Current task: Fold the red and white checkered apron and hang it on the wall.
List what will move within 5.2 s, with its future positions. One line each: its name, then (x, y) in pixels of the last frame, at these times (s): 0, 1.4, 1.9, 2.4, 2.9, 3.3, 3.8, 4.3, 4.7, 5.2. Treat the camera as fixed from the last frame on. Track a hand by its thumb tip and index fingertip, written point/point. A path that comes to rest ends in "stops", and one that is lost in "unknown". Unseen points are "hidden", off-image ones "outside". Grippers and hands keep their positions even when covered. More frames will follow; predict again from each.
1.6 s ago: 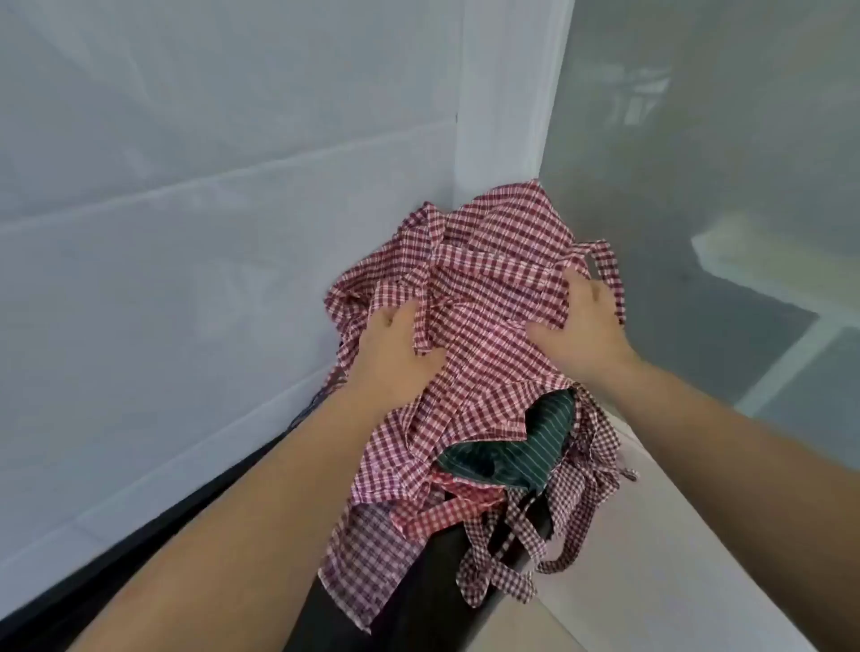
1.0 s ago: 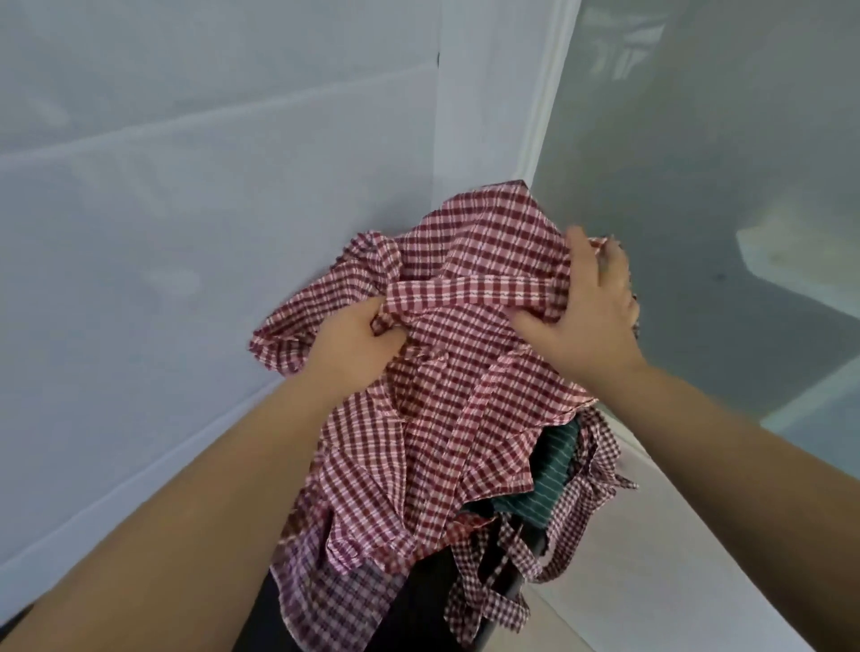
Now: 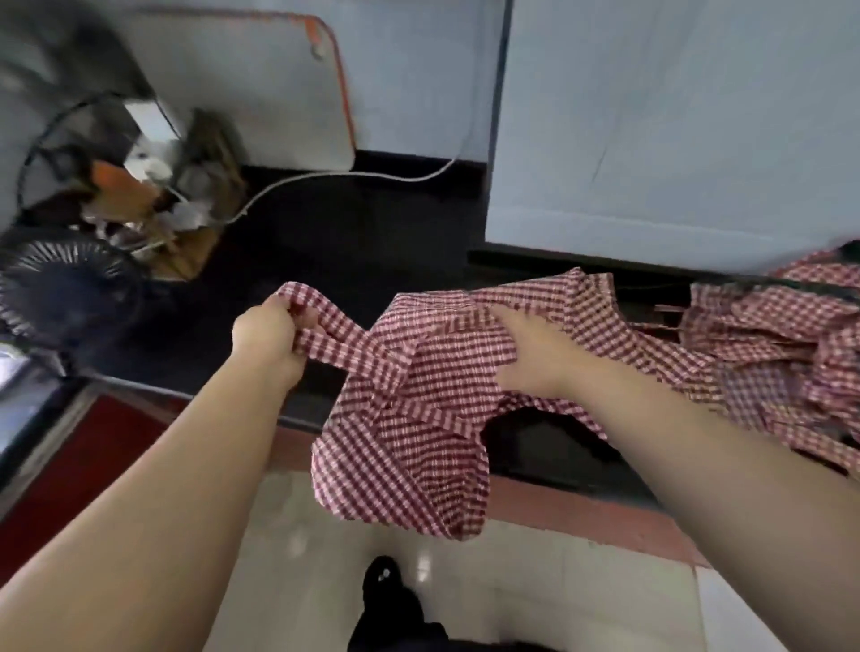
red and white checkered apron: (450, 376) (475, 342) (432, 313) (382, 300) (316, 308) (408, 337) (545, 466) (567, 589) outside outside
left hand: (290, 300)/(296, 299) (390, 362)/(402, 349) (241, 251)/(243, 240) (132, 201)/(152, 218) (195, 182)/(211, 180) (372, 280)/(342, 146) (525, 415)/(533, 393) outside outside outside
right hand: (484, 375)/(481, 305) (510, 283)/(498, 265) (451, 208)/(433, 194) (436, 132)/(452, 143) (308, 253)/(280, 250) (420, 252)/(406, 275) (607, 402)/(589, 414) outside outside outside

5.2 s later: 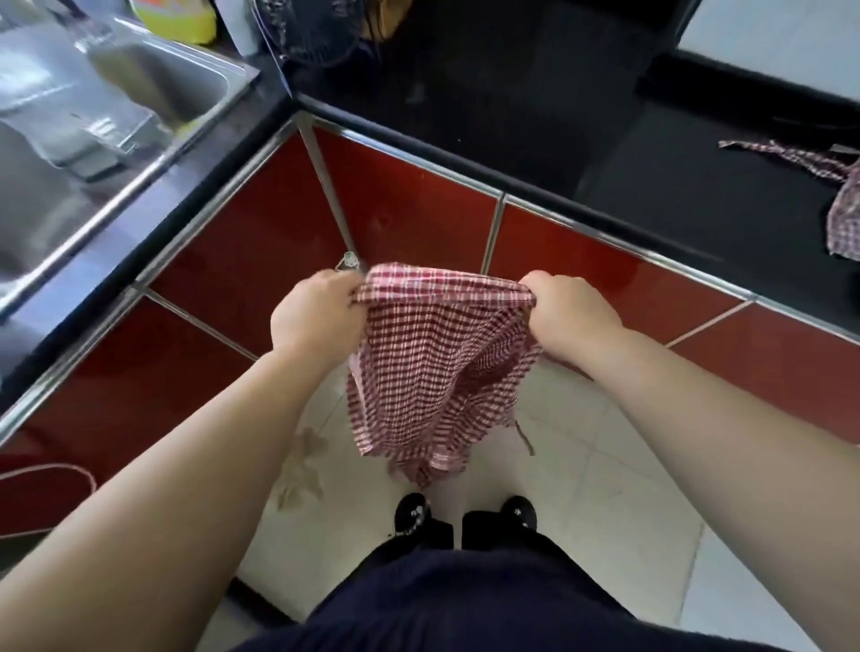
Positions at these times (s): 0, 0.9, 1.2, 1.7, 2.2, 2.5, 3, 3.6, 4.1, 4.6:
red and white checkered apron: (441, 363) (498, 273) (579, 177) (577, 65) (552, 32) (542, 93) (541, 82) (553, 88) (542, 113) (535, 94)
left hand: (356, 288)/(364, 280) (438, 192)/(423, 170) (543, 90)/outside outside outside (495, 41)/(477, 46) (478, 36)/(475, 44) (530, 52)/(535, 57) (479, 63)/(468, 67) (481, 36)/(474, 29)
right hand: (541, 297)/(521, 294) (608, 165)/(593, 189) (668, 104)/outside outside outside (569, 33)/(580, 41) outside/(584, 10) (583, 16)/(588, 25) (546, 76)/(577, 71) (536, 30)/(563, 10)

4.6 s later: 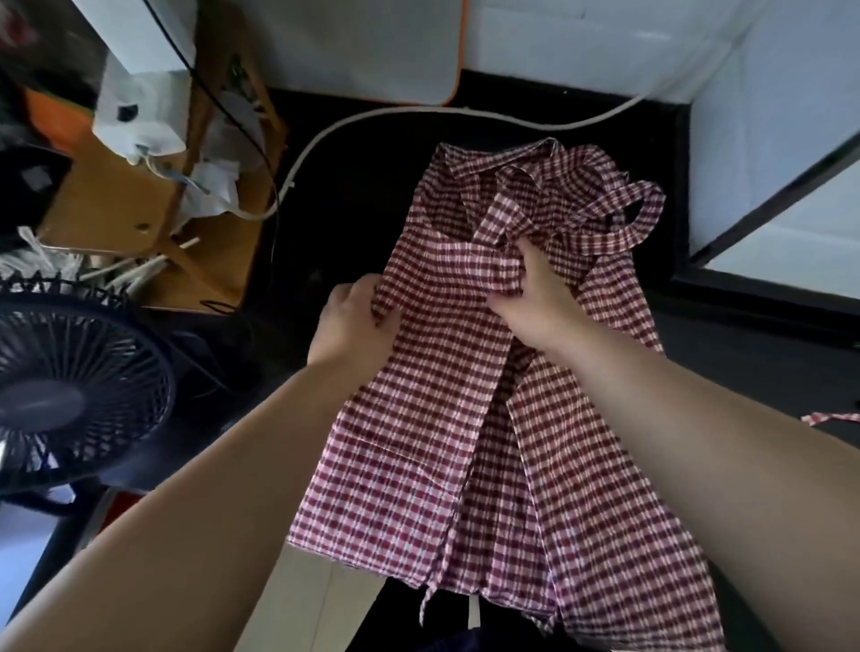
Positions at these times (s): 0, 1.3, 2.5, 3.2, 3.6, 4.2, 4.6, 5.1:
red and white checkered apron: (504, 390) (524, 395) (509, 382) (508, 402) (515, 410) (533, 428) (507, 379) (513, 369)
left hand: (392, 300)/(376, 271) (567, 374)/(548, 395) (499, 280)/(481, 274) (459, 431)/(434, 441) (501, 417)/(482, 434) (511, 291)/(528, 302) (361, 231)/(321, 165) (486, 325)/(478, 275)
right hand: (481, 287)/(514, 230) (604, 344)/(596, 341) (627, 305)/(637, 279) (510, 429)/(559, 456) (515, 460)/(559, 487) (516, 407)/(534, 437) (524, 293)/(553, 254) (555, 243)/(544, 266)

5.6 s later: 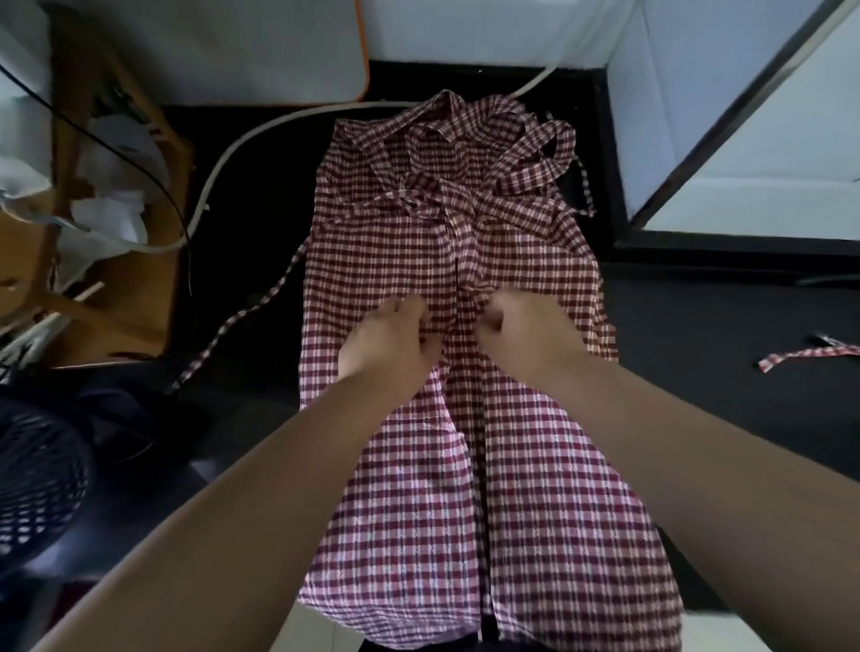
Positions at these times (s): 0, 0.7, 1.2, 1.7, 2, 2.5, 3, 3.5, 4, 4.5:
red and white checkered apron: (470, 376) (468, 383) (465, 375) (465, 374) (460, 364) (462, 364) (475, 374) (461, 376) (440, 360) (453, 405)
left hand: (442, 329)/(424, 318) (427, 348)/(439, 350) (463, 331)/(453, 332) (471, 337)/(451, 324) (449, 306)/(443, 324) (486, 333)/(457, 326) (489, 379)/(456, 317) (407, 386)/(371, 329) (439, 407)/(423, 383) (502, 535)/(458, 460)
right hand: (478, 318)/(485, 323) (514, 317)/(513, 327) (562, 332)/(589, 342) (589, 263)/(590, 265) (555, 273)/(540, 259) (531, 326)/(573, 271) (667, 393)/(657, 360) (490, 406)/(522, 337) (534, 346)/(547, 317) (589, 589)/(579, 456)

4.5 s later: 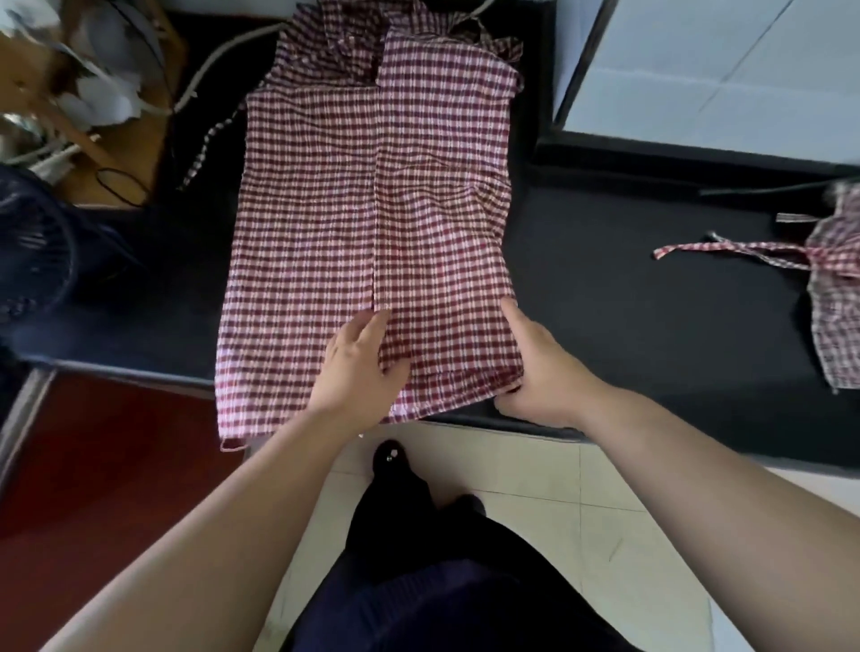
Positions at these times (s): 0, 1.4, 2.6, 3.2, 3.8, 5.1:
red and white checkered apron: (374, 235) (381, 242) (392, 246) (403, 228) (399, 210) (386, 249)
left hand: (409, 353)/(382, 298) (369, 344)/(325, 335) (322, 206)/(335, 196) (363, 121)/(367, 101) (362, 56)/(362, 43) (368, 305)/(340, 253)
right hand: (471, 391)/(479, 294) (415, 328)/(434, 302) (432, 212)/(453, 194) (441, 122)/(450, 115) (415, 110)/(421, 94) (394, 335)/(419, 271)

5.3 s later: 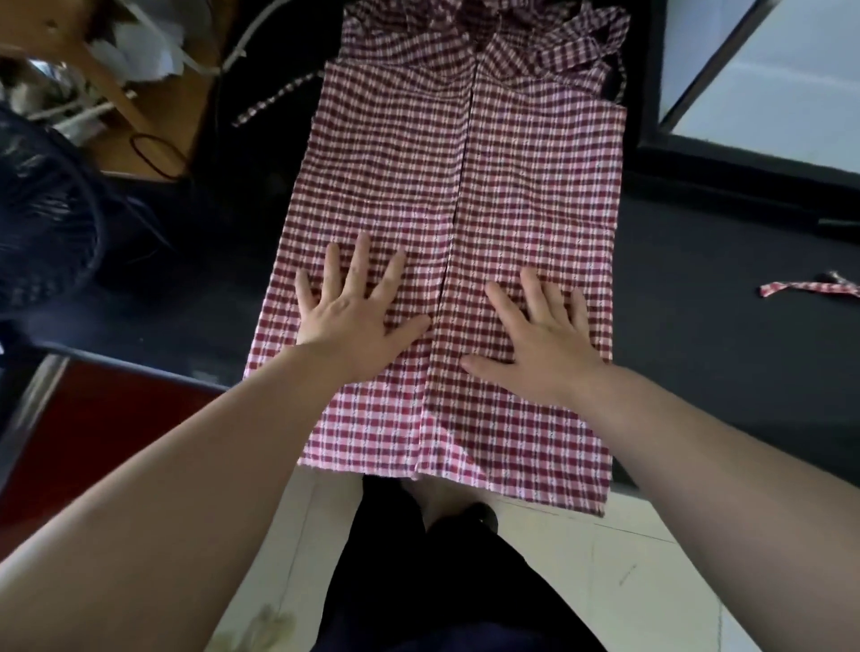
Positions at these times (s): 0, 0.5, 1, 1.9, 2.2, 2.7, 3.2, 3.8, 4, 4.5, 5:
red and white checkered apron: (450, 255) (455, 207) (455, 201) (457, 209) (458, 194) (460, 191) (464, 191) (464, 178) (468, 176) (470, 154) (468, 157)
left hand: (428, 312)/(397, 244) (404, 277)/(412, 252) (399, 390)/(399, 325) (368, 361)/(379, 369) (373, 329)/(353, 344) (363, 320)/(388, 289) (414, 392)/(421, 339) (374, 382)/(376, 309) (335, 348)/(358, 307) (333, 285)/(319, 302) (319, 247)/(313, 244)
right hand: (462, 356)/(485, 278) (480, 299)/(476, 283) (466, 383)/(465, 375) (454, 416)/(453, 387) (474, 348)/(489, 361) (478, 339)/(493, 347) (570, 352)/(579, 344) (451, 349)/(471, 328) (452, 367)/(481, 332) (490, 322)/(515, 345) (549, 317)/(555, 315)

